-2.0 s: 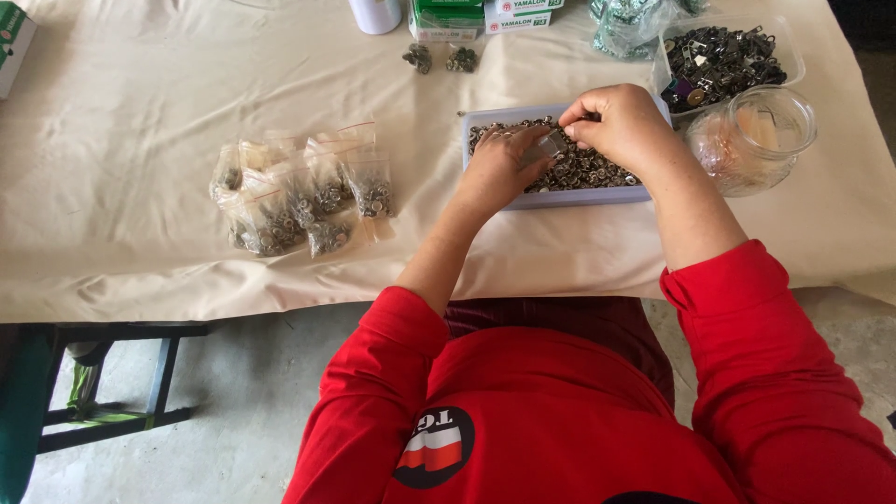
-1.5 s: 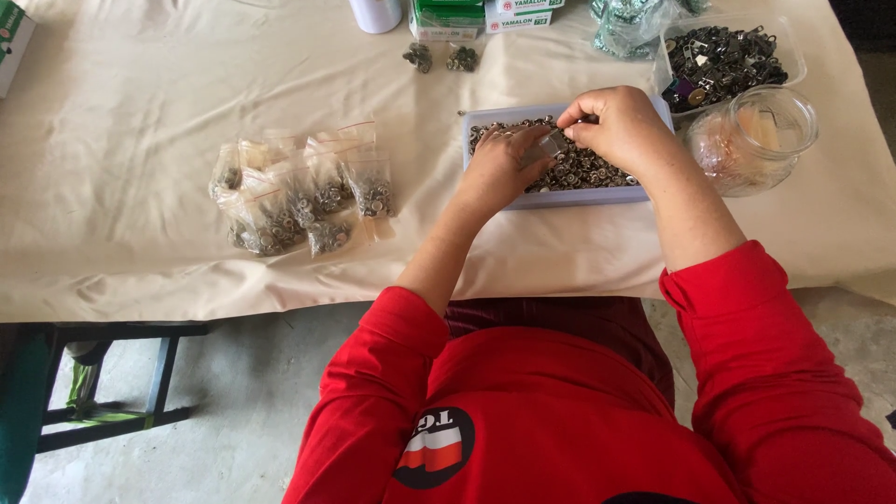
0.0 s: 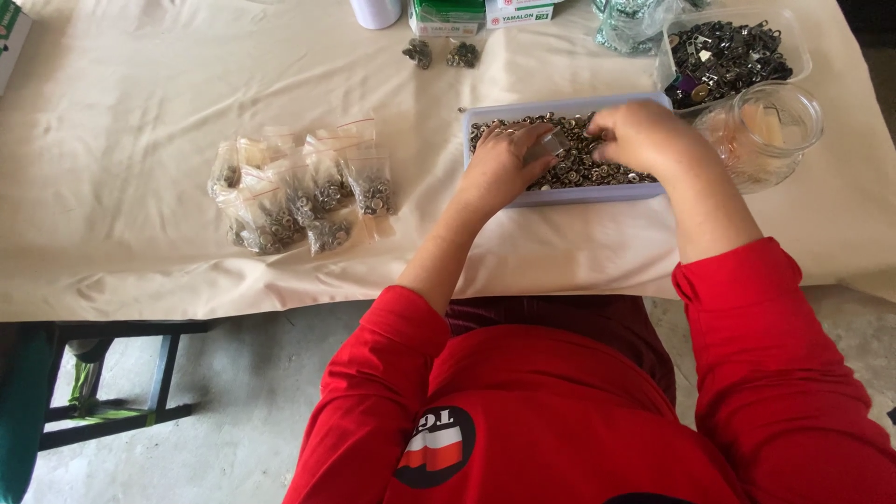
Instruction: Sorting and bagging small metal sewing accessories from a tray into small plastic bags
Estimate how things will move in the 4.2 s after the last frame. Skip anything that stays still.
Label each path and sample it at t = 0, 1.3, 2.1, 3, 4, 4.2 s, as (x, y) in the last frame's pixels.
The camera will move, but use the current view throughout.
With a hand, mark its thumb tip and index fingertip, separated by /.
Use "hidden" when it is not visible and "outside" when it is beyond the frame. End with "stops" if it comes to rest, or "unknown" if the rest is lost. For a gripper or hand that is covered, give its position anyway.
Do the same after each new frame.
right hand: (593, 155)/(589, 135) (572, 134)/(569, 132) (573, 128)/(568, 123) (584, 182)/(583, 155) (575, 142)/(569, 135) (583, 133)/(578, 128)

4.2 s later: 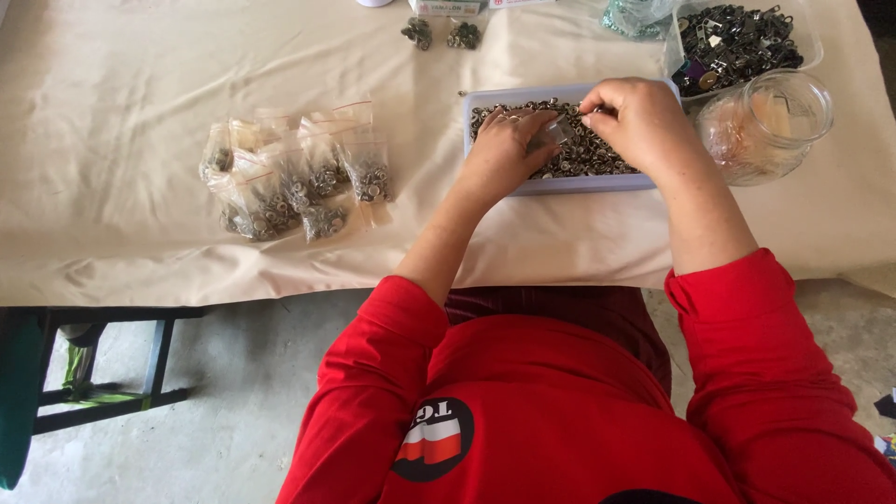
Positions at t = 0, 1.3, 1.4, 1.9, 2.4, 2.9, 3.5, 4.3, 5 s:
right hand: (587, 119)/(583, 113) (571, 121)/(567, 106) (588, 119)/(583, 106) (603, 166)/(602, 155) (588, 121)/(584, 111) (579, 123)/(570, 112) (577, 112)/(571, 111) (569, 116)/(563, 115) (586, 136)/(584, 125)

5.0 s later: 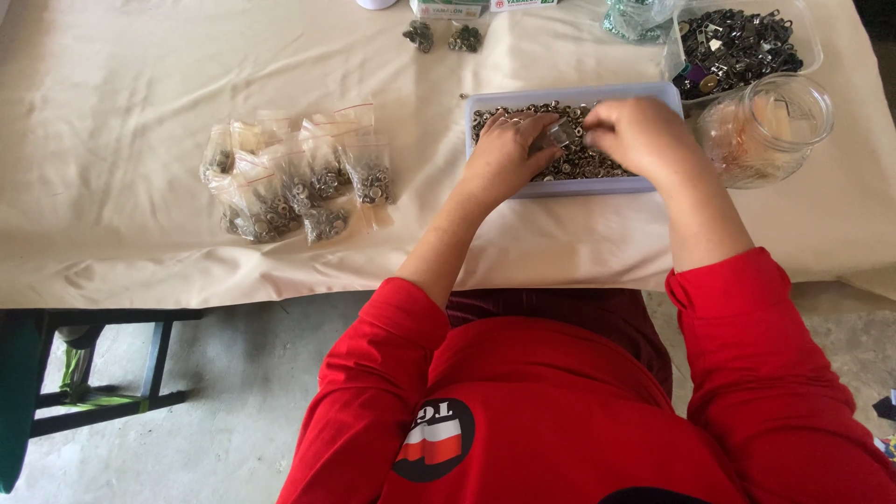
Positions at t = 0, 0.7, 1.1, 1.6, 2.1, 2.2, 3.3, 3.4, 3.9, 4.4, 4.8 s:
small clear bag of metal snaps: (552, 134) (556, 136) (554, 136) (551, 136) (552, 135) (553, 135) (571, 170) (580, 160) (548, 248) (290, 206) (276, 203)
left hand: (558, 152)/(556, 118) (559, 152)/(556, 119) (558, 152)/(556, 120) (558, 152)/(557, 121) (559, 152)/(555, 119) (559, 152)/(556, 119) (563, 160)/(581, 123) (580, 197)/(588, 155) (547, 263)/(552, 258) (323, 212)/(330, 211) (290, 216)/(290, 220)
right hand: (589, 139)/(587, 128) (597, 125)/(589, 119) (582, 121)/(573, 114) (581, 129)/(566, 120) (579, 126)/(567, 114) (579, 126)/(567, 114) (583, 154)/(583, 146) (583, 160)/(584, 152) (552, 240)/(548, 212) (607, 281)/(593, 245) (612, 284)/(598, 251)

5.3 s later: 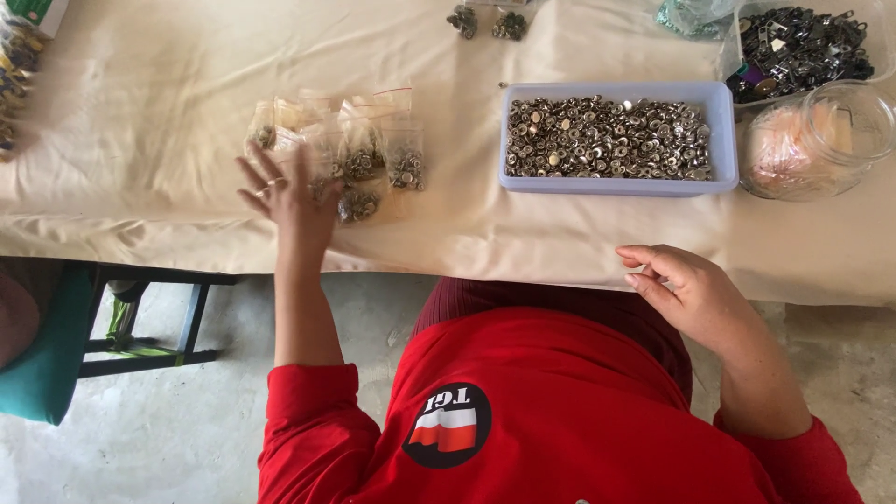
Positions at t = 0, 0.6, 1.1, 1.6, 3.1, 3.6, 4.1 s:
small clear bag of metal snaps: (357, 203) (362, 193) (346, 154) (368, 145) stops
small clear zip bag: hidden hidden hidden hidden (607, 207) (589, 221) (556, 279)
left hand: (337, 189)/(299, 143) (361, 191)/(371, 189) (348, 151)/(351, 145) (391, 168)/(366, 129) (592, 211)/(598, 201) (589, 223)/(598, 211) (581, 269)/(603, 245)

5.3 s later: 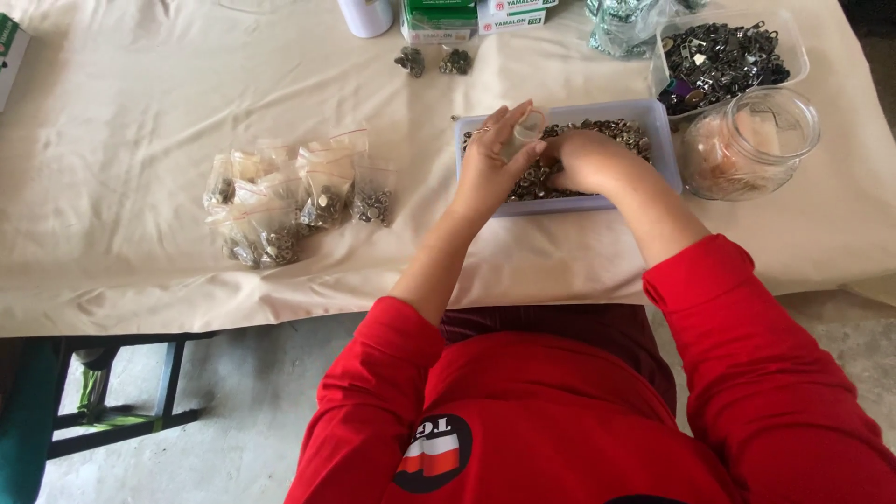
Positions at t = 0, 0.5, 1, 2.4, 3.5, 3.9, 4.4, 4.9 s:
small clear zip bag: (525, 130) (542, 144) stops
left hand: (541, 144)/(531, 103) (551, 164)/(546, 126) stops
right hand: (554, 186)/(546, 167) (580, 135)/(580, 131) (565, 124)/(565, 120) (554, 135)/(548, 129) (551, 127)/(543, 123) (550, 125)/(542, 122) (576, 162)/(586, 127) (577, 152)/(569, 139)

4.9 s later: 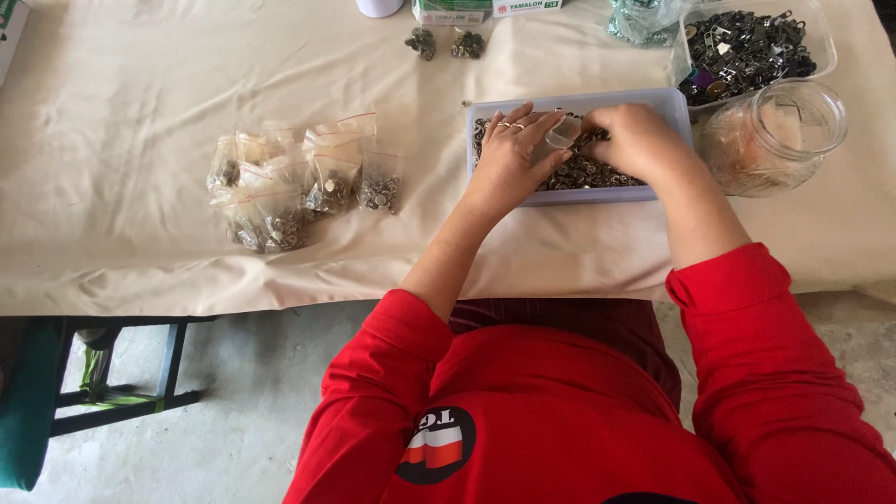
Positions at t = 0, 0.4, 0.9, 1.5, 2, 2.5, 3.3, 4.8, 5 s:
handful of metal snaps: (594, 134) (603, 102) (590, 109) stops
right hand: (592, 144)/(584, 130) (587, 119)/(584, 109) (577, 128)/(571, 113) (576, 125)/(569, 116) (576, 126)/(564, 117) (561, 121)/(564, 120) (567, 121)/(563, 119) stops

